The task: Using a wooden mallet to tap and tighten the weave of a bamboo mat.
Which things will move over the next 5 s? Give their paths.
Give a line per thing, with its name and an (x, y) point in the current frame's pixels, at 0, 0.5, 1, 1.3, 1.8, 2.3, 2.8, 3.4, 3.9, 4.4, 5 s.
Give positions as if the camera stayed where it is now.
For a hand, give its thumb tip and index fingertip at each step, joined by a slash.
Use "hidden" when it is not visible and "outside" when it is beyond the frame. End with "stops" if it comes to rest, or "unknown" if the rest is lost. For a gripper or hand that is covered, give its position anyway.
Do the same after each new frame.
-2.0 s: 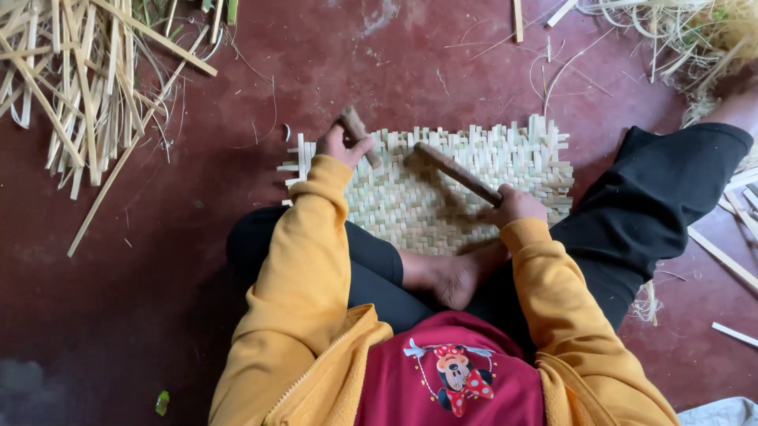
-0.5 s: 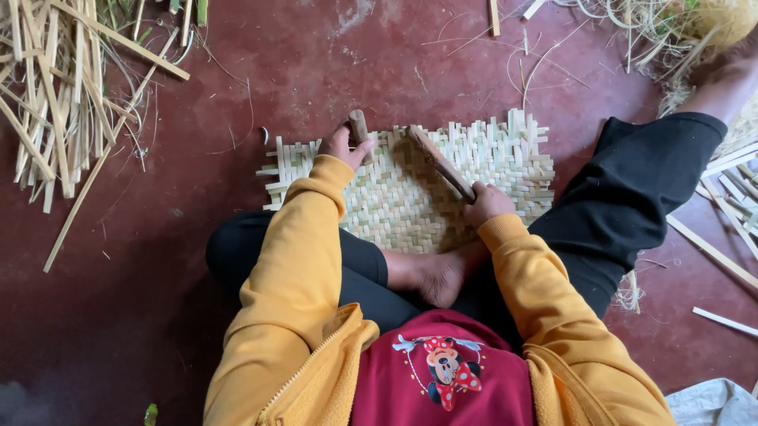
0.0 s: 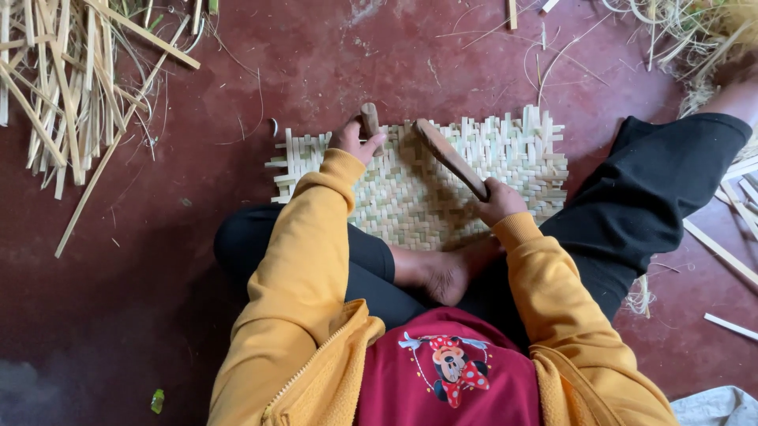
flat wooden mallet: (454, 161) (432, 138) (439, 158) (426, 179) (425, 189) (428, 175) (419, 99) (389, 120) (454, 51) (415, 102) (525, 56)
short wooden peg: (371, 123) (379, 123) (353, 124) (317, 148) (320, 133) (348, 124) (353, 125) (356, 126) (374, 126) (383, 121) (399, 122)
left hand: (386, 137)/(369, 125) (389, 145)/(374, 128) (340, 94)/(334, 97) (277, 92)/(286, 103) (305, 96)/(302, 101) (367, 117)/(362, 123) (374, 123)/(360, 137) (352, 117)/(348, 128) (397, 120)/(389, 134) (396, 119)/(385, 133) (420, 115)/(411, 132)
right hand: (479, 204)/(483, 196) (452, 193)/(458, 168) (450, 199)/(465, 197) (461, 212)/(473, 210) (465, 216)/(474, 217) (462, 213)/(467, 210) (450, 158)/(464, 148) (453, 148)/(451, 133) (490, 112)/(499, 99) (480, 141)/(481, 128) (538, 117)/(544, 105)

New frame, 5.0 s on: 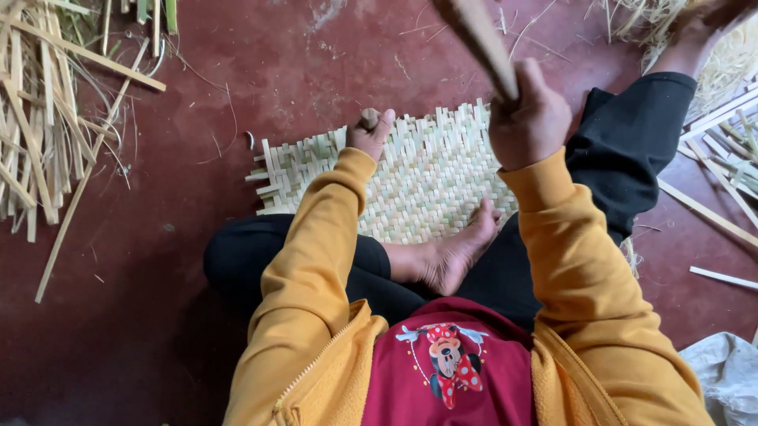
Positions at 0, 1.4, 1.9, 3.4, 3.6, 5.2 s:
flat wooden mallet: (478, 38) (339, 74) (355, 65) (344, 100) (347, 115) (278, 125)
short wooden peg: (370, 120) (304, 134) (307, 132) (253, 127) (237, 135) hidden
left hand: (389, 110)/(383, 128) (321, 129)/(313, 145) (325, 130)/(314, 144) (272, 114)/(272, 134) (245, 113)/(245, 131) (230, 117)/(230, 124)
right hand: (500, 98)/(504, 85) (372, 130)/(390, 126) (389, 119)/(391, 114) (389, 171)/(392, 165) (393, 181)/(395, 173) (340, 129)/(344, 127)

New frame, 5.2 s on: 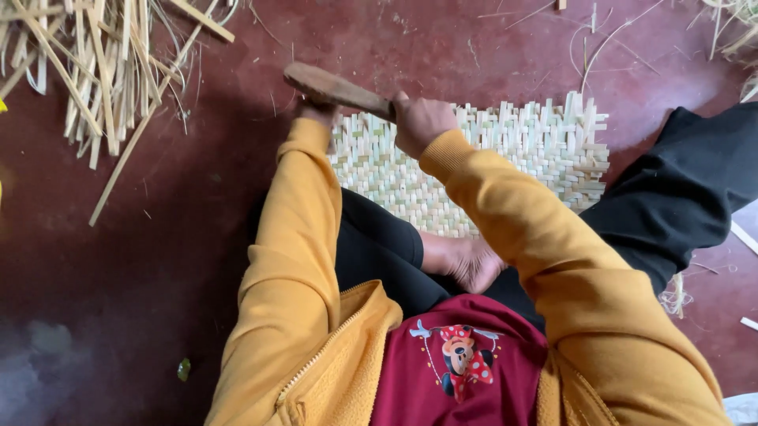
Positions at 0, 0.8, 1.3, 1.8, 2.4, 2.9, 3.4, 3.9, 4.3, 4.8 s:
flat wooden mallet: (343, 92) (432, 26) (387, 33) (368, 62) (461, 13) (401, 94) (508, 28) (393, 93) (411, 78) (497, 22)
short wooden peg: hidden (347, 96) (343, 89) (341, 96) (377, 101) (379, 109) (369, 97) (368, 110) (369, 102) (393, 98)
left hand: (293, 79)/(291, 86) (363, 96)/(351, 109) (362, 93)/(357, 104) (356, 96)/(348, 99) (395, 98)/(380, 112) (382, 99)/(383, 104) (389, 94)/(371, 113) (380, 101)/(374, 104) (392, 95)/(371, 112) (415, 98)/(392, 110)
right hand: (404, 105)/(408, 104) (448, 67)/(446, 54) (434, 75)/(442, 73) (436, 99)/(442, 98) (495, 59)/(490, 41) (468, 123)/(468, 113) (515, 82)/(513, 58) (467, 107)/(473, 108) (473, 131)/(480, 119) (525, 65)/(527, 60)

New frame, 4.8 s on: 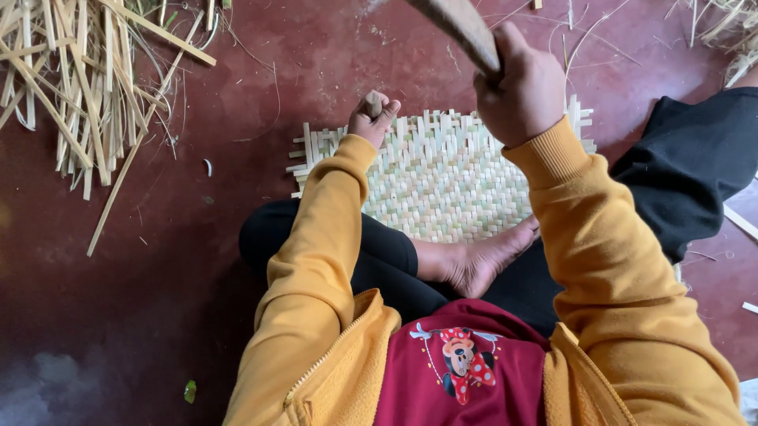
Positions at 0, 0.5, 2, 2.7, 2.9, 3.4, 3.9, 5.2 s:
flat wooden mallet: (458, 24) (406, 48) (421, 96) (614, 4) (624, 2) (503, 16) (627, 35) (471, 51)
short wooden peg: (374, 105) (375, 102) (397, 111) (417, 97) (415, 96) (421, 95) (415, 110) (437, 108)
left hand: (395, 103)/(374, 117) (396, 104)/(389, 107) (424, 99)/(410, 110) (438, 95)/(414, 110) (436, 93)/(414, 109) (435, 95)/(427, 100) (424, 88)/(417, 101) (464, 109)/(450, 116)
right hand: (490, 62)/(491, 56) (474, 95)/(479, 93) (492, 124)/(494, 112) (592, 41)/(598, 2) (594, 25)/(620, 33) (548, 69)/(551, 50) (594, 85)/(604, 77) (551, 107)/(563, 90)

